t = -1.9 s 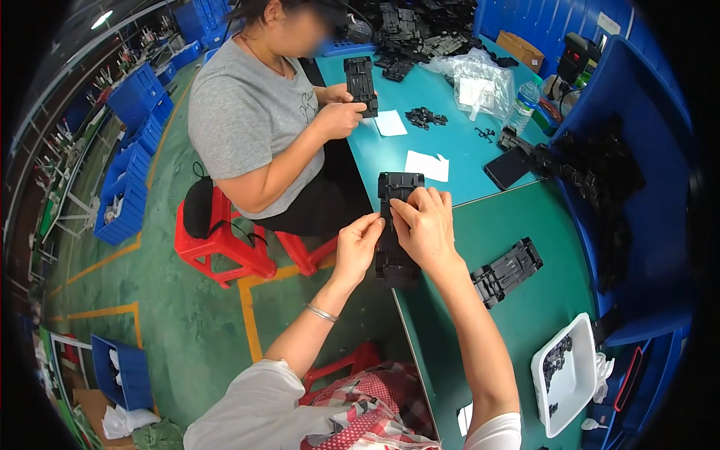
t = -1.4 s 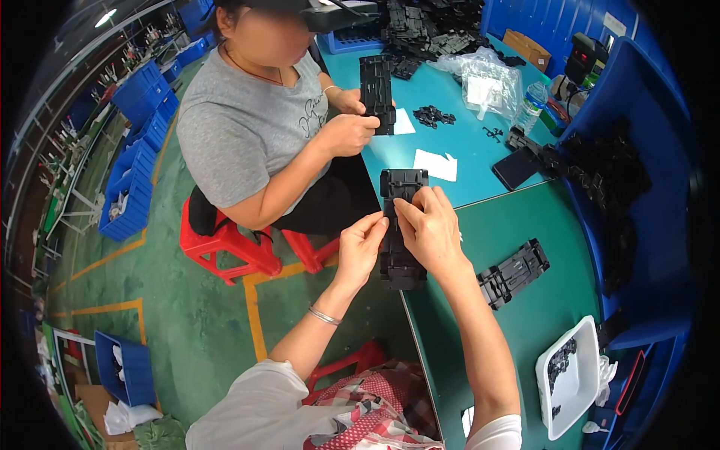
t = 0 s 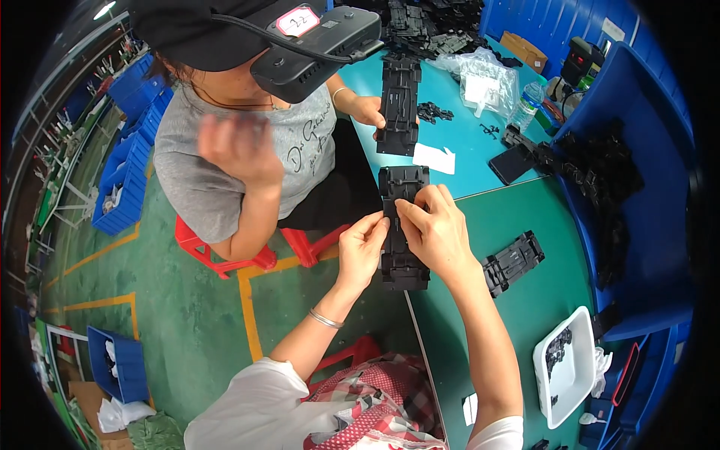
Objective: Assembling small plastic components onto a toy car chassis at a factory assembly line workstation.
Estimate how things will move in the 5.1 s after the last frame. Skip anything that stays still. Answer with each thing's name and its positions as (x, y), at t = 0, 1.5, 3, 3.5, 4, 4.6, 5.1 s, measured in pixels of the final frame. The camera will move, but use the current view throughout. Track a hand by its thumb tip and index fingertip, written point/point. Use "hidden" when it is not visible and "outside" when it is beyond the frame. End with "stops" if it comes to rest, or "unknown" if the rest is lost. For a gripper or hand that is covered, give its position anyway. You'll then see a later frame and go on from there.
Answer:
black toy car chassis: (403, 227) (551, 447) (529, 436) (526, 436) (523, 432) outside outside
left hand: (385, 222)/(389, 213) (531, 441)/(540, 430) (505, 432)/(511, 425) (511, 421)/(524, 406) (515, 417)/(532, 408) (478, 449)/(483, 446) outside
right hand: (407, 217)/(403, 204) outside (473, 444)/(525, 449) (475, 447)/outside (472, 444)/(522, 445) outside outside

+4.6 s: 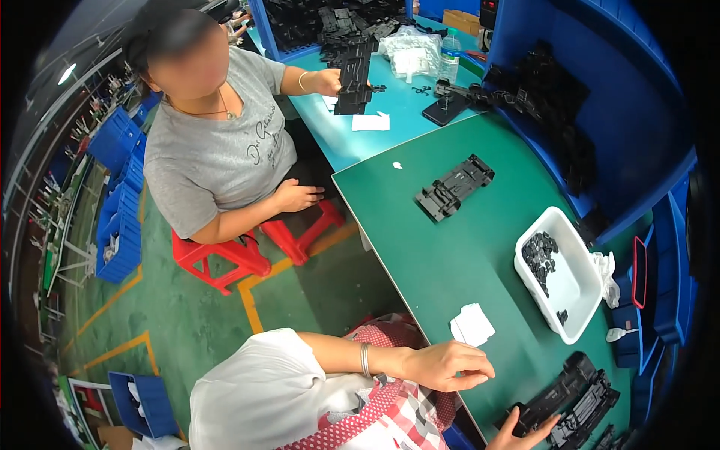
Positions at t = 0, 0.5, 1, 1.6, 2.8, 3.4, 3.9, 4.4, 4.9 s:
black toy car chassis: (554, 396) (584, 417) (571, 415) (565, 392) (580, 398) stops
black toy car chassis: (454, 188) (454, 188) (454, 188) (454, 188) (459, 201) (445, 278) (446, 296) (452, 295) (453, 293)
small black plastic part: hidden hidden hidden hidden hidden hidden (566, 283) (520, 328) (509, 332)
left hand: (482, 379)/(486, 374) (472, 388)/(479, 385) (465, 379)/(470, 378) (478, 361)/(485, 358) (464, 198)/(453, 190) (441, 271)/(460, 264) (433, 296)/(455, 281) (437, 299)/(456, 284) (443, 291)/(460, 281)
right hand: (515, 407)/(560, 413) (555, 434)/(585, 439) (547, 422)/(573, 431) (537, 408)/(574, 406) (545, 301)/(552, 301) (561, 288)/(560, 287) (566, 289)/(566, 278) (518, 328)/(521, 325) (511, 334)/(513, 331)

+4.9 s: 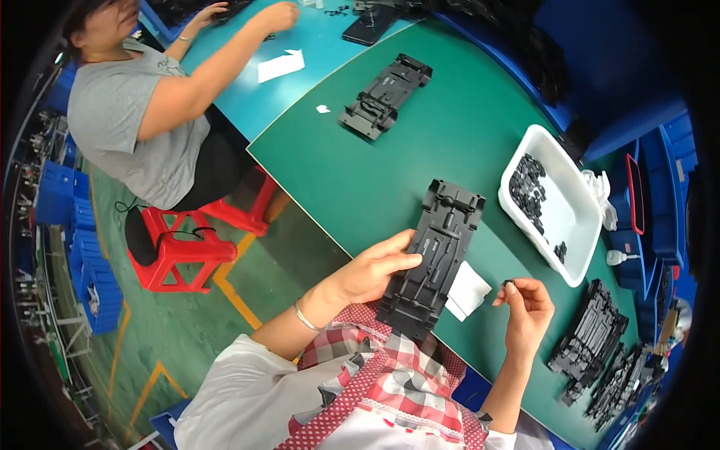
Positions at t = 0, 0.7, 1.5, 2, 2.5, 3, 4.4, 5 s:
black toy car chassis: (432, 259) (429, 210) (391, 185) (379, 198) (379, 195) (381, 196) (380, 184) (381, 181)
small black plastic part: (507, 283) (531, 275) (533, 279) (531, 284) (532, 285) (533, 284) (532, 284) (532, 290)
left hand: (419, 258)/(436, 235) (415, 219)/(434, 201) (372, 203)/(379, 181) (360, 211)/(369, 190) (361, 210)/(369, 186) (362, 210)/(369, 189) (365, 197)/(372, 180) (356, 181)/(376, 170)
right hand: (510, 286)/(512, 282) (533, 282)/(534, 280) (532, 283)/(536, 281) (531, 287)/(535, 286) (531, 288)/(536, 289) (533, 286)/(537, 286) (532, 288)/(537, 284) (532, 297)/(536, 289)

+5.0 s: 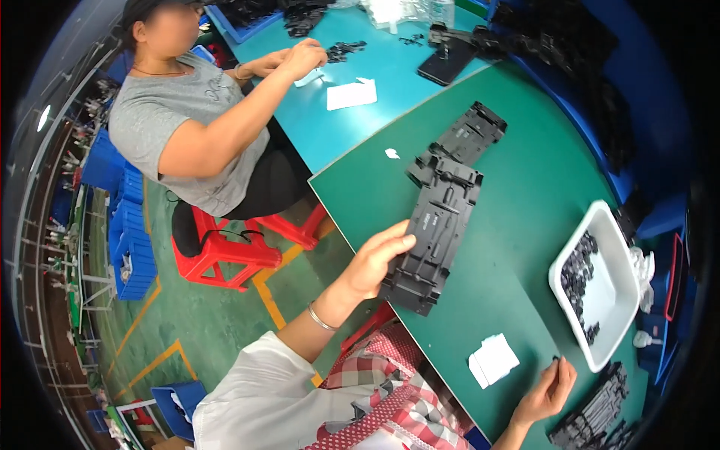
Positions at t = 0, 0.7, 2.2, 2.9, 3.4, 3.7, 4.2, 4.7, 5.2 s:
black toy car chassis: (434, 235) (467, 313) (473, 319) (475, 325) (471, 320) (454, 322) (436, 331) (428, 329) (429, 328)
small black plastic part: (556, 359) (511, 367) (493, 353) (501, 358) (491, 354) (499, 356) (499, 352) (497, 356) (497, 350)
left hand: (409, 235)/(431, 223) (442, 310)/(474, 302) (450, 321)/(475, 313) (461, 324)/(487, 319) (448, 317)/(475, 312) (430, 328)/(461, 321) (406, 340)/(435, 333) stops
right hand: (554, 366)/(559, 359) (513, 374)/(516, 368) (501, 363)/(502, 362) (508, 366)/(507, 366) (498, 363)/(500, 363) (502, 363)/(506, 363) (503, 360)/(506, 360) (504, 364)/(506, 360) (504, 357)/(505, 354)

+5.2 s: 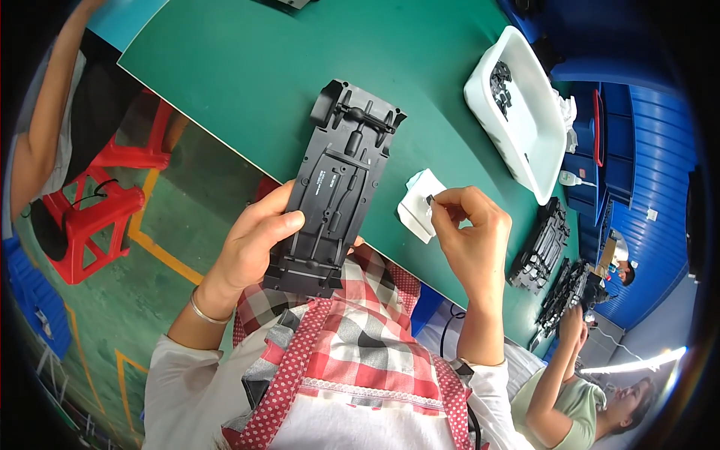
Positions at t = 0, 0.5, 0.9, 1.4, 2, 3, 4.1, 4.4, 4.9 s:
black toy car chassis: (334, 189) (335, 189) (338, 190) (336, 189) (340, 193) (381, 203) (390, 240) stops
small black plastic part: (430, 199) (428, 199) (446, 192) (440, 191) (442, 194) (458, 181) (422, 170) stops
left hand: (301, 213)/(341, 194) (301, 212)/(340, 194) (304, 216)/(342, 195) (300, 215)/(336, 194) (292, 207)/(331, 191) (341, 208)/(389, 208) (384, 257)/(394, 231) unknown
right hand: (442, 207)/(442, 202) (440, 207)/(440, 204) (460, 201)/(459, 197) (455, 198)/(453, 193) (454, 201)/(454, 197) (458, 194)/(468, 181) (427, 184)/(434, 175) stops

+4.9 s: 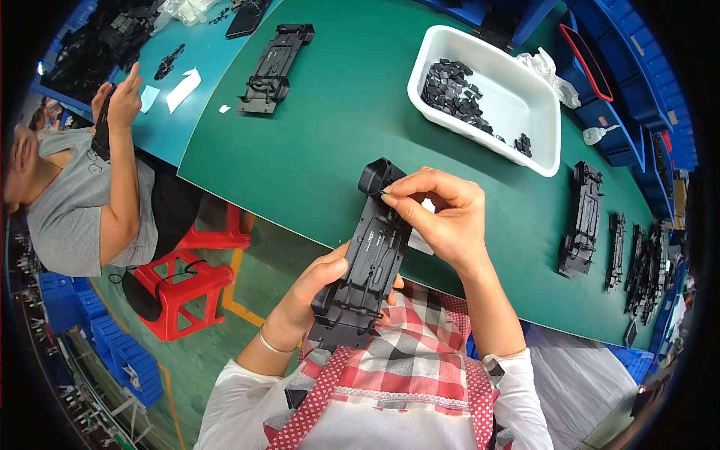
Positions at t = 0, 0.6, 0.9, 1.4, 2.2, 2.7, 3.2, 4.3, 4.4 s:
left hand: (344, 258)/(388, 246) (347, 256)/(388, 246) (347, 254)/(388, 245) (350, 251)/(391, 243) (351, 251)/(391, 244) (350, 248)/(390, 243) (348, 249)/(390, 242) (362, 258)/(393, 226) (364, 261)/(395, 228)

